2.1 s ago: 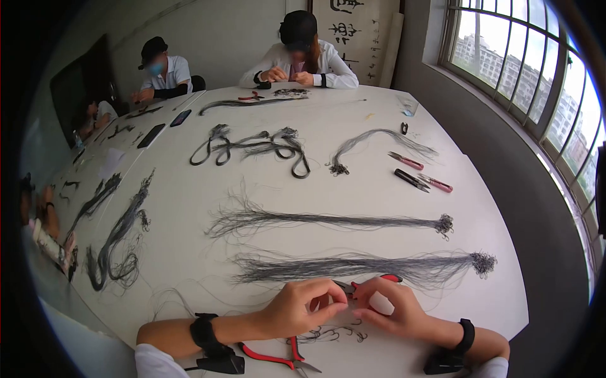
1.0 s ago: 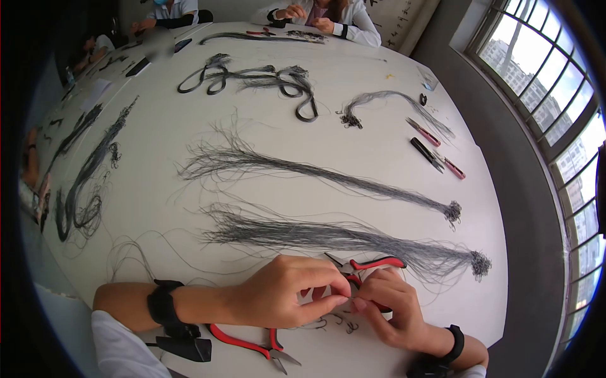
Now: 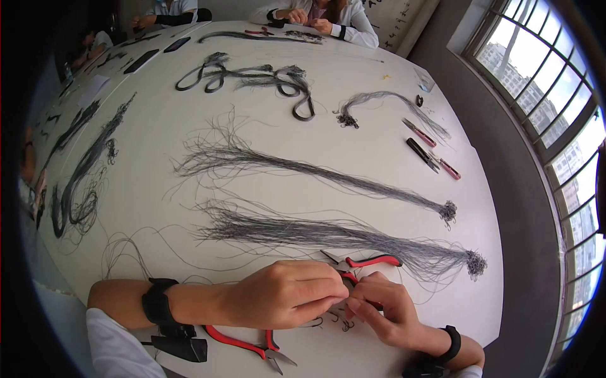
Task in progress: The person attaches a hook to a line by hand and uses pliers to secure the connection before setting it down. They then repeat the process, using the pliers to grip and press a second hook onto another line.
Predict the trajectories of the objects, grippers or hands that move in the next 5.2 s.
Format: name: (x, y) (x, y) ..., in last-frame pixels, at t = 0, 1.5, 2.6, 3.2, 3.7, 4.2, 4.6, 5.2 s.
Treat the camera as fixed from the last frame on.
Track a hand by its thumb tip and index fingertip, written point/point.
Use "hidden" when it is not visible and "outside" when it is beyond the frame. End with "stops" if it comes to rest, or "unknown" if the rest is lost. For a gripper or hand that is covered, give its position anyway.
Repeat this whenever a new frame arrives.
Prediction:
left hand: (333, 298)/(342, 295) (330, 300)/(340, 298) (332, 302)/(339, 296) (328, 305)/(338, 302) (332, 305)/(338, 301) (333, 306)/(336, 302) stops

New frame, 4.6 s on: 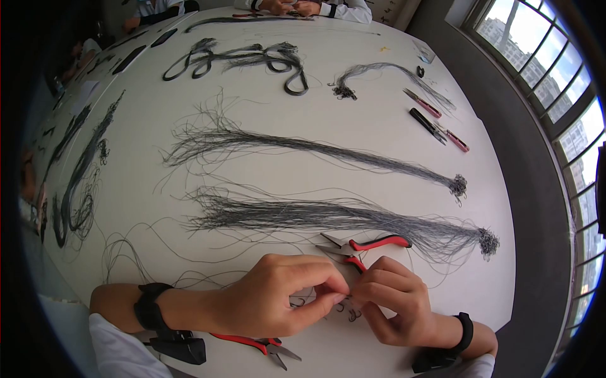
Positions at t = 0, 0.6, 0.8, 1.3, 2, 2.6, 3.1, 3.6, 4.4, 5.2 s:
small metal fishing hook: (347, 297) (348, 298) (350, 297) (349, 291) (353, 293) (348, 266) (342, 256) (360, 305) (347, 272) (345, 274)
thin dark fishing line: hidden hidden hidden hidden (309, 295) (370, 270) (331, 302) (381, 290) hidden (339, 315)
left hand: (333, 301)/(339, 294) (335, 302)/(342, 294) (338, 301)/(344, 294) (337, 296)/(344, 288) (339, 299)/(343, 295) (339, 267)/(380, 288) (327, 255)/(361, 243) (350, 317)/(369, 326) (328, 272)/(380, 277) (340, 276)/(350, 296)
right hand: (363, 300)/(356, 299) (356, 305)/(357, 302) (357, 305)/(355, 300) (364, 302)/(359, 303) (359, 298)/(359, 293) (383, 262)/(382, 258) (336, 330)/(323, 334) (394, 284)/(398, 279) (359, 300)/(352, 298) (356, 320)/(346, 320)

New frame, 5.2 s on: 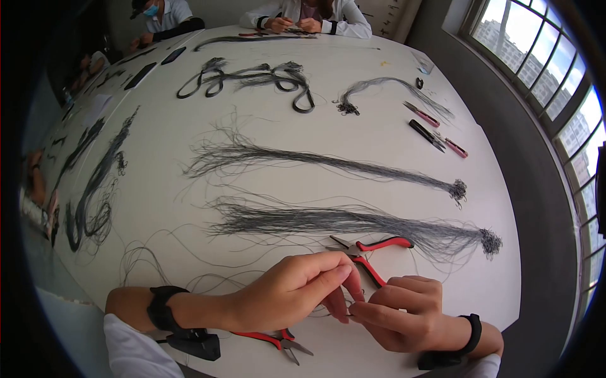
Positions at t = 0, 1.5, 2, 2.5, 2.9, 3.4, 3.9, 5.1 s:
small metal fishing hook: (351, 266) (359, 249) (346, 243) (356, 287) (358, 287) (358, 289) (350, 260) (341, 246)
thin dark fishing line: (347, 304) (353, 273) (339, 276) (352, 292) (350, 285) (349, 290) (342, 265) (333, 252)
left hand: (347, 267)/(357, 286) (341, 260)/(369, 275) (334, 252)/(354, 266) (345, 291)/(352, 305) (344, 288)/(351, 300) (346, 293)/(356, 296) (335, 269)/(346, 269) (326, 255)/(338, 252)
right hand: (363, 311)/(353, 308) (336, 326)/(320, 317) (338, 325)/(328, 316) (367, 291)/(362, 261) (372, 290)/(368, 280) (374, 289)/(363, 274) (377, 276)/(388, 252) (377, 281)/(387, 278)

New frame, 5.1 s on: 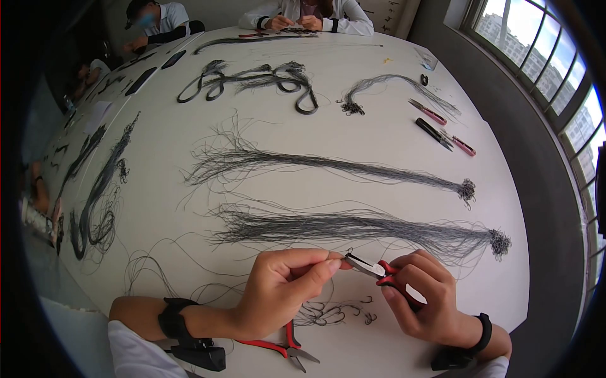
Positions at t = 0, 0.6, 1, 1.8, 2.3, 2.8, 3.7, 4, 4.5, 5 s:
right hand: (385, 289)/(396, 287) (386, 292)/(395, 289) (386, 290)/(395, 288) (387, 288)/(396, 283) (386, 288)/(395, 287) (384, 290)/(392, 288) (384, 287)/(391, 284) (383, 290)/(394, 280) (383, 288)/(399, 279) (381, 286)/(390, 264)

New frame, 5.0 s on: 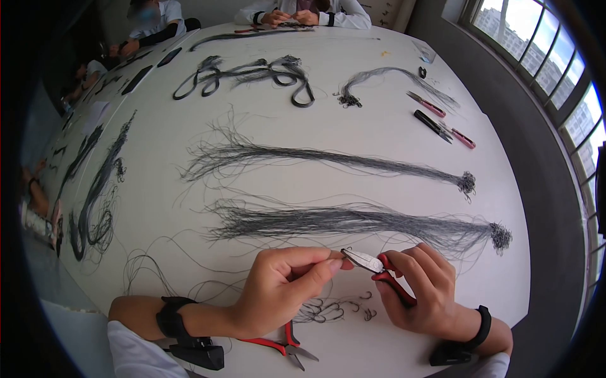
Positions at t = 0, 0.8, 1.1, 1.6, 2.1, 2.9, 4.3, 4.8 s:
red-handled pliers: (383, 268) (382, 265) (381, 262) (402, 242) (391, 261) (386, 298) (384, 308) (374, 308)
small metal fishing hook: (345, 253) (343, 251) (343, 250) (341, 247) (357, 269) (360, 300) (358, 312) hidden
thin dark fishing line: (341, 261) (339, 258) (338, 257) (336, 254) (352, 272) hidden hidden hidden
left hand: (333, 266)/(344, 266) (333, 259)/(345, 263) (333, 257)/(344, 263) (330, 258)/(342, 265) (342, 270)/(354, 279) (353, 302)/(363, 308) (347, 314)/(359, 320) (353, 316)/(363, 322)
right hand: (380, 281)/(389, 259) (383, 276)/(389, 251) (384, 273)/(390, 249) (394, 260)/(405, 236) (385, 283)/(385, 252) (381, 308)/(374, 282) (388, 314)/(375, 289) (378, 318)/(366, 293)

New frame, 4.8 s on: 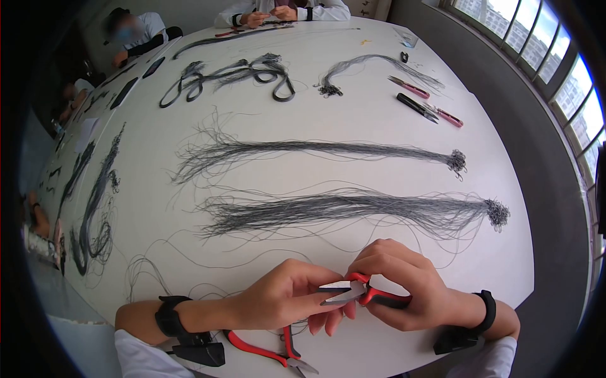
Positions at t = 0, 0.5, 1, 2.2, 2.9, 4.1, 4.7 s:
red-handled pliers: (365, 291) (364, 288) (362, 302) (366, 294) (366, 288) (370, 251) (372, 253)
thin dark fishing line: hidden hidden hidden hidden hidden (318, 243) (308, 251)
left hand: (343, 301)/(356, 307) (345, 304)/(364, 295) (345, 308)/(360, 324) (339, 286)/(354, 306) (335, 296)/(348, 301) (312, 244)/(323, 245) (317, 252)/(324, 253)
right hand: (371, 301)/(353, 275) (371, 296)/(356, 275) (359, 305)/(352, 281) (369, 297)/(356, 274) (373, 295)/(357, 267) (364, 266)/(372, 240) (363, 265)/(373, 246)

